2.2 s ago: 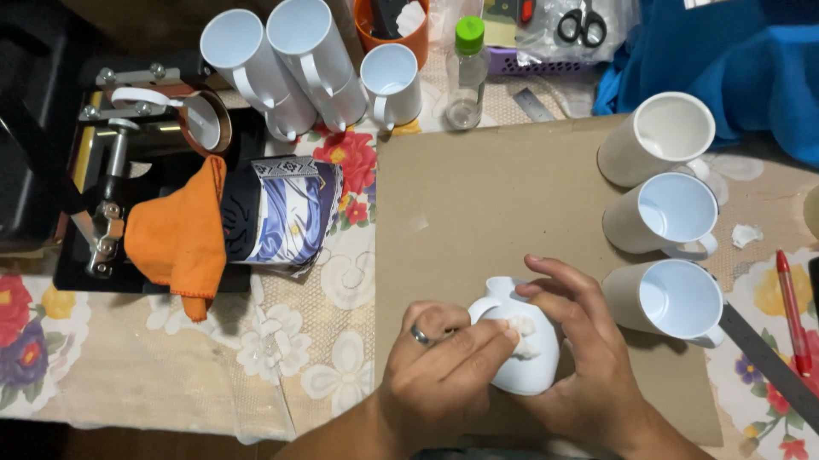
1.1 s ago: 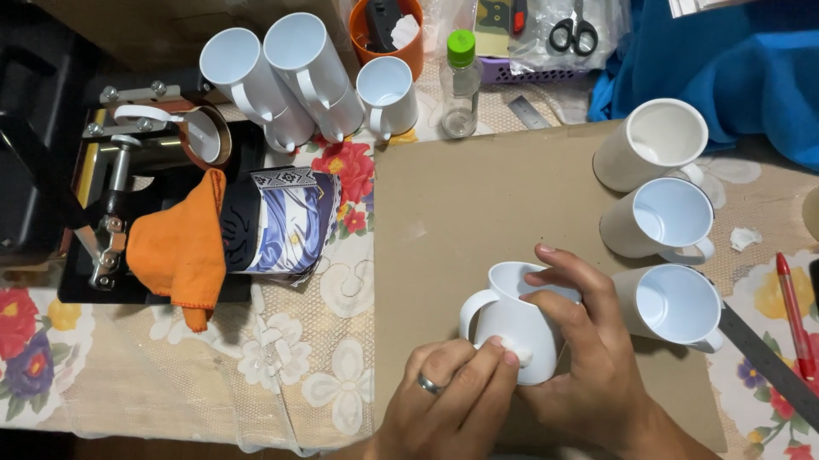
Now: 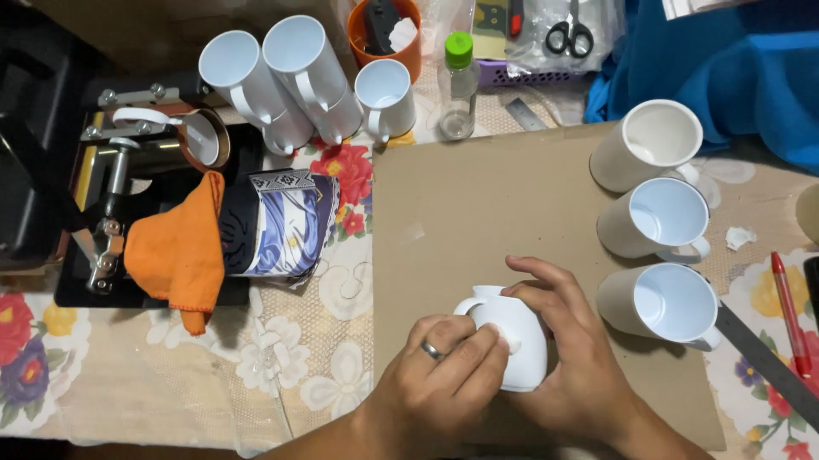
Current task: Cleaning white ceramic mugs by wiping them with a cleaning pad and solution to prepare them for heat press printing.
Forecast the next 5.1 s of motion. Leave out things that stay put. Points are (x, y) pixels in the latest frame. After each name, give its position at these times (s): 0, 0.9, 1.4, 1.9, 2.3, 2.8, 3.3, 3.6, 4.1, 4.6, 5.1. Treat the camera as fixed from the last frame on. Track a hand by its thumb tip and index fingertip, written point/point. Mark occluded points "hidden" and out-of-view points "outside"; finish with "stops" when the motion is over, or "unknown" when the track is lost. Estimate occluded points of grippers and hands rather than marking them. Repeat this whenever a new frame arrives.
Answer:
white ceramic mug: (512, 339) (491, 269) (492, 275) (493, 275) (495, 275) (494, 276) stops
crumpled white cleaning pad: (507, 337) (495, 283) (484, 261) (495, 289) (492, 260) (494, 277) (498, 299) (491, 285) (492, 281) (490, 298) (494, 299)
left hand: (493, 350)/(503, 339) (473, 288)/(488, 280) (464, 283)/(483, 270) (473, 299)/(490, 289) (468, 285)/(489, 273) (479, 298)/(493, 284) (489, 315)/(498, 302) (475, 306)/(490, 290) (469, 303)/(487, 286) (477, 321)/(489, 300) (484, 323)/(493, 304)
right hand: (484, 371)/(504, 296) (470, 306)/(484, 236) (468, 313)/(484, 240) (471, 308)/(486, 237) (470, 309)/(488, 246) (474, 303)/(489, 250) (481, 302)/(491, 252) (474, 309)/(490, 254) (472, 310)/(490, 247) (473, 309)/(491, 249) (476, 304)/(487, 247)

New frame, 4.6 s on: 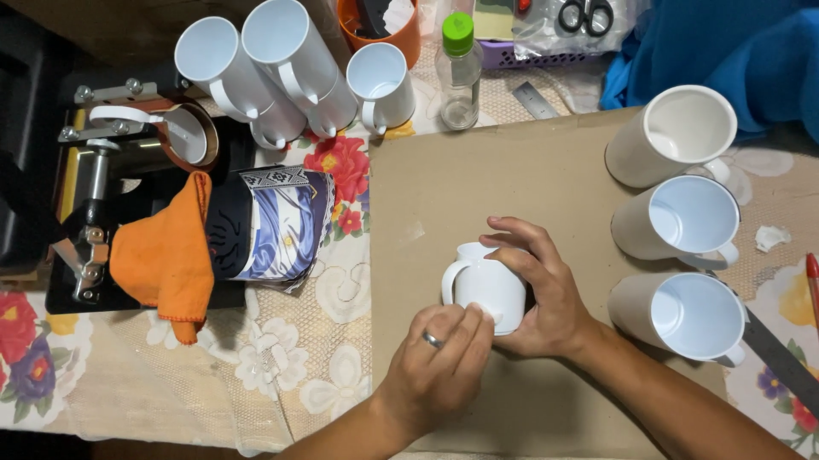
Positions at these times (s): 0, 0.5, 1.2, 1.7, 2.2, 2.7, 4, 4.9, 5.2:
crumpled white cleaning pad: (489, 313) (492, 314) (493, 313) (496, 308) (456, 311) hidden (523, 405) (464, 310) hidden
left hand: (474, 338)/(487, 314) (482, 341)/(492, 318) (470, 331)/(486, 321) (487, 327)/(495, 316) (447, 324)/(446, 313) (479, 334)/(494, 316) (522, 407)/(521, 395) (460, 305)/(465, 293) (462, 279)/(502, 271)

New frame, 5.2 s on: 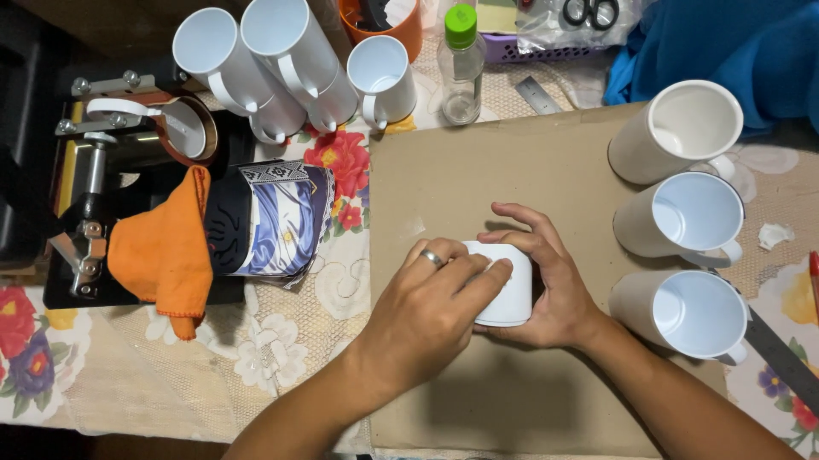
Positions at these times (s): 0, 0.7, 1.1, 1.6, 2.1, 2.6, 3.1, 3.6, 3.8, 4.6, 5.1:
white ceramic mug: (499, 284) (492, 283) (493, 280) (494, 284) (497, 288) (492, 281) (493, 292) (505, 291) (509, 299) (502, 322) (500, 324)
crumpled white cleaning pad: hidden hidden hidden hidden hidden hidden (539, 416) (415, 320) (418, 321) (426, 297) (497, 336)
left hand: (463, 276)/(502, 268) (505, 336)/(514, 331) (478, 296)/(499, 289) (481, 305)/(493, 304) (474, 282)/(493, 272) (486, 312)/(506, 313) (507, 417)/(540, 411) (414, 326)/(412, 314) (418, 326)/(415, 315) (423, 306)/(415, 289) (472, 362)/(493, 343)
right hand: (473, 328)/(489, 242) (491, 327)/(493, 245) (476, 325)/(491, 249) (475, 325)/(489, 248) (472, 323)/(486, 246) (480, 308)/(487, 244) (474, 326)/(485, 240) (482, 338)/(505, 250) (494, 347)/(516, 257) (503, 401)/(508, 270) (472, 370)/(500, 281)

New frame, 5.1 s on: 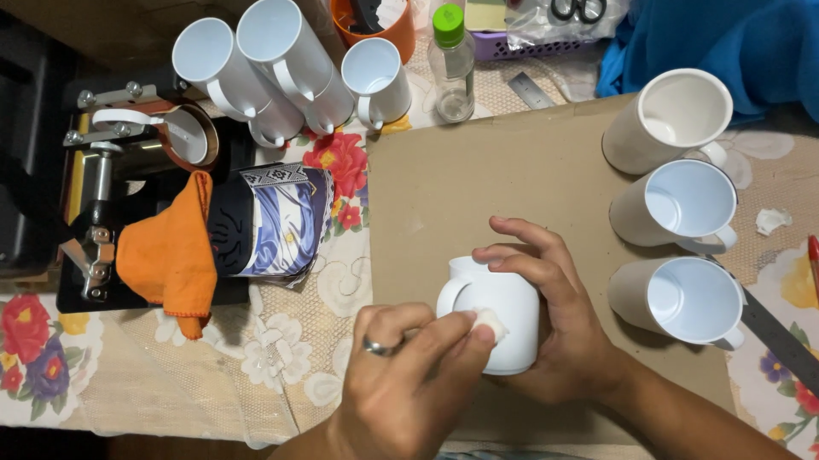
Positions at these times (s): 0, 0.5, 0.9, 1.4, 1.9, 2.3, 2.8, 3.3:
crumpled white cleaning pad: (488, 325) (486, 325) (486, 325) (439, 429) (399, 369) (499, 338) (529, 429) (508, 338)
left hand: (464, 350)/(484, 331) outside/(447, 459) (465, 351)/(485, 335) (416, 442)/(435, 425) (394, 383)/(385, 360) (472, 349)/(496, 343) (505, 454)/(526, 431) (513, 361)/(517, 352)
right hand: (469, 361)/(492, 272) (470, 359)/(504, 259) (473, 349)/(492, 272) (476, 370)/(502, 265) (489, 373)/(516, 287) (485, 359)/(510, 300) (486, 358)/(514, 277) (486, 345)/(510, 273)

